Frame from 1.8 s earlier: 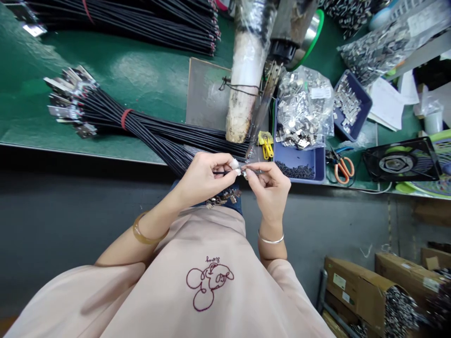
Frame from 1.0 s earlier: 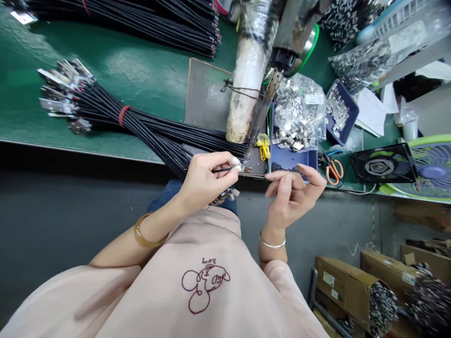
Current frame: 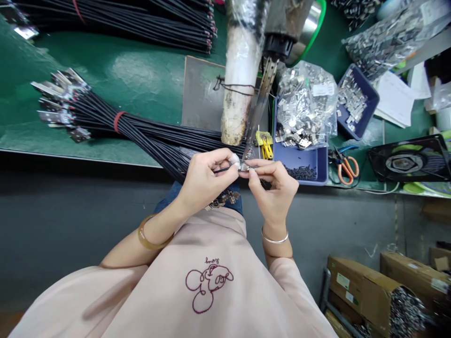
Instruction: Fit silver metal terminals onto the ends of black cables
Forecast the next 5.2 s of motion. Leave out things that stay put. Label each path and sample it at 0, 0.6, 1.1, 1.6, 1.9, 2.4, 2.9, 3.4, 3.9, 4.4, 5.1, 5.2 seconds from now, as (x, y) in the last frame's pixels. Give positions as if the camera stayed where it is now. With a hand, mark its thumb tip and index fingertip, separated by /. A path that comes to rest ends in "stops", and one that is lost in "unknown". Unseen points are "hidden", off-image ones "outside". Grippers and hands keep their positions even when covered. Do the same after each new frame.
black cable: hidden hidden (211, 184) (201, 183) (207, 178) (215, 170) stops
silver metal terminal: hidden hidden hidden hidden (288, 156) (255, 179) (244, 169) stops
left hand: (238, 166)/(238, 172) (222, 163)/(226, 166) (224, 179)/(228, 182) (216, 188)/(222, 188) (231, 176)/(234, 181) (236, 173)/(232, 175) (237, 173)/(234, 173) (237, 174)/(235, 175) (236, 174)/(234, 177) (236, 175)/(235, 177) (237, 173)/(237, 179) (237, 175)/(234, 183)
right hand: (250, 171)/(250, 175) (292, 153)/(292, 157) (290, 158)/(286, 160) (290, 156)/(290, 160) (280, 155)/(283, 160) (260, 176)/(264, 183) (254, 178)/(253, 177) (253, 174)/(253, 176) (255, 178)/(254, 178) (255, 172)/(254, 175) (256, 179)/(255, 177) (254, 178)/(254, 178)

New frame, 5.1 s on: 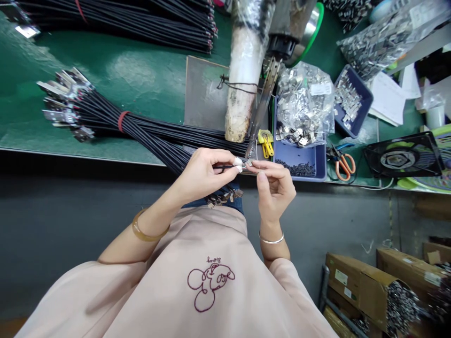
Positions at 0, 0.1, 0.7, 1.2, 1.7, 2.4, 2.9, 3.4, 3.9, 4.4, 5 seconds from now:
black cable: (222, 167) (222, 167) (222, 167) (223, 167) (223, 163) (225, 157) (224, 163) (224, 160) (224, 160) (224, 159) (221, 163)
silver metal terminal: (247, 163) (248, 163) (247, 164) (248, 166) (249, 162) (252, 154) (248, 161) (247, 161) (249, 158) (249, 159) (247, 163)
left hand: (240, 170)/(240, 175) (241, 171)/(237, 179) (241, 170)/(236, 178) (239, 171)/(234, 178) (240, 164)/(238, 171) (240, 160)/(238, 164) (240, 165)/(240, 171) (239, 161)/(241, 165) (240, 160)/(242, 164) (240, 161)/(241, 166) (240, 166)/(242, 168)
right hand: (259, 175)/(258, 173) (257, 174)/(257, 174) (259, 174)/(258, 176) (257, 177)/(258, 176) (251, 175)/(252, 177) (249, 169)/(246, 171) (249, 169)/(249, 173) (249, 166)/(248, 170) (250, 165)/(249, 170) (251, 168)/(251, 173) (248, 168)/(249, 172)

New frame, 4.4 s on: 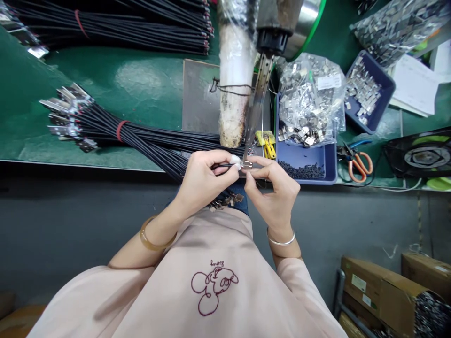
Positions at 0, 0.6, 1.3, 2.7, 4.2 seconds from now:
black cable: (221, 165) (217, 169) (220, 168) (212, 177) (218, 176)
silver metal terminal: (247, 164) (244, 169) (245, 168) (241, 183) (240, 170)
left hand: (236, 167)/(239, 172) (236, 172)/(239, 174) (238, 168)/(240, 170) (231, 179)/(221, 195) (233, 178)/(229, 180)
right hand: (249, 174)/(248, 179) (245, 174)/(247, 179) (246, 174)/(244, 179) (279, 153)/(280, 155) (242, 169)/(245, 185)

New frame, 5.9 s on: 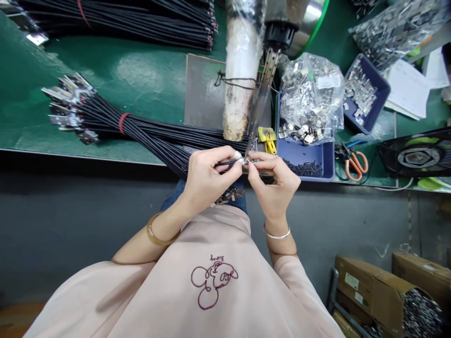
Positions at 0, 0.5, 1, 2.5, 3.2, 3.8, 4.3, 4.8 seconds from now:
black cable: hidden hidden hidden (220, 176) (221, 165) (222, 166) (220, 169) (219, 168)
left hand: (238, 162)/(240, 166) (238, 165)/(238, 170) (232, 173)/(232, 178) (230, 177)/(233, 181) (241, 167)/(236, 176) (242, 169)/(231, 181) (240, 172)/(233, 182) (239, 175)/(240, 178)

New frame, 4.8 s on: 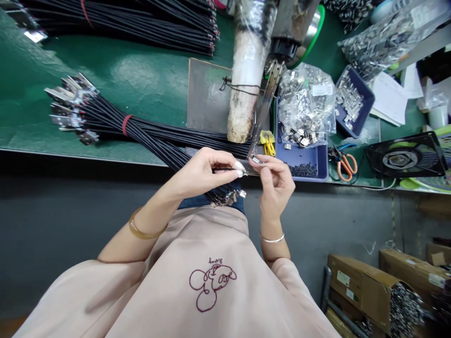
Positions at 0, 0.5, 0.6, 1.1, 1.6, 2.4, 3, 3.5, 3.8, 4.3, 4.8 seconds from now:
left hand: (242, 175)/(243, 178) (244, 169)/(244, 173) (242, 171)/(242, 173) (242, 167)/(244, 170) (243, 161)/(244, 166) (243, 165)/(246, 169) stops
right hand: (262, 169)/(258, 169) (255, 174)/(255, 172) (257, 173)/(257, 171) (259, 171)/(258, 169) (250, 171)/(247, 171) (254, 170)/(253, 169) (253, 165)/(251, 167) (254, 167)/(253, 169) (253, 167)/(253, 171) (252, 165)/(251, 168) (255, 170)/(252, 174)

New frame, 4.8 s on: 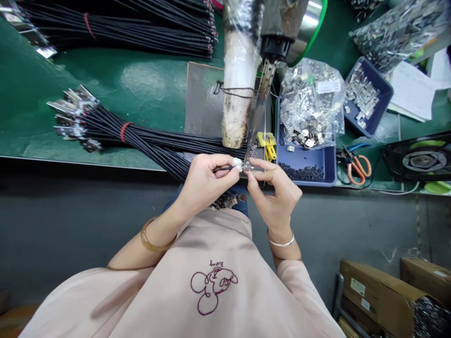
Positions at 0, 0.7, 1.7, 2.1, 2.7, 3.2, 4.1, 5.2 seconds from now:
black cable: (222, 169) (222, 169) (221, 170) (221, 172) (218, 183) (216, 182) (220, 178) (221, 176)
silver metal terminal: (247, 166) (247, 167) (245, 165) (247, 169) (246, 177) (243, 181) (246, 166) (247, 172)
left hand: (239, 170)/(242, 175) (238, 170)/(241, 175) (240, 168)/(239, 169) (239, 171)/(239, 173) (229, 185)/(231, 187) (233, 184)/(232, 189) (235, 177)/(232, 179) (239, 173)/(238, 179)
right hand: (251, 175)/(248, 180) (249, 176)/(247, 180) (247, 170)/(245, 175) (250, 177)/(248, 181) (256, 187)/(258, 190) (257, 185)/(253, 191) (254, 175)/(252, 175) (258, 178)/(257, 178)

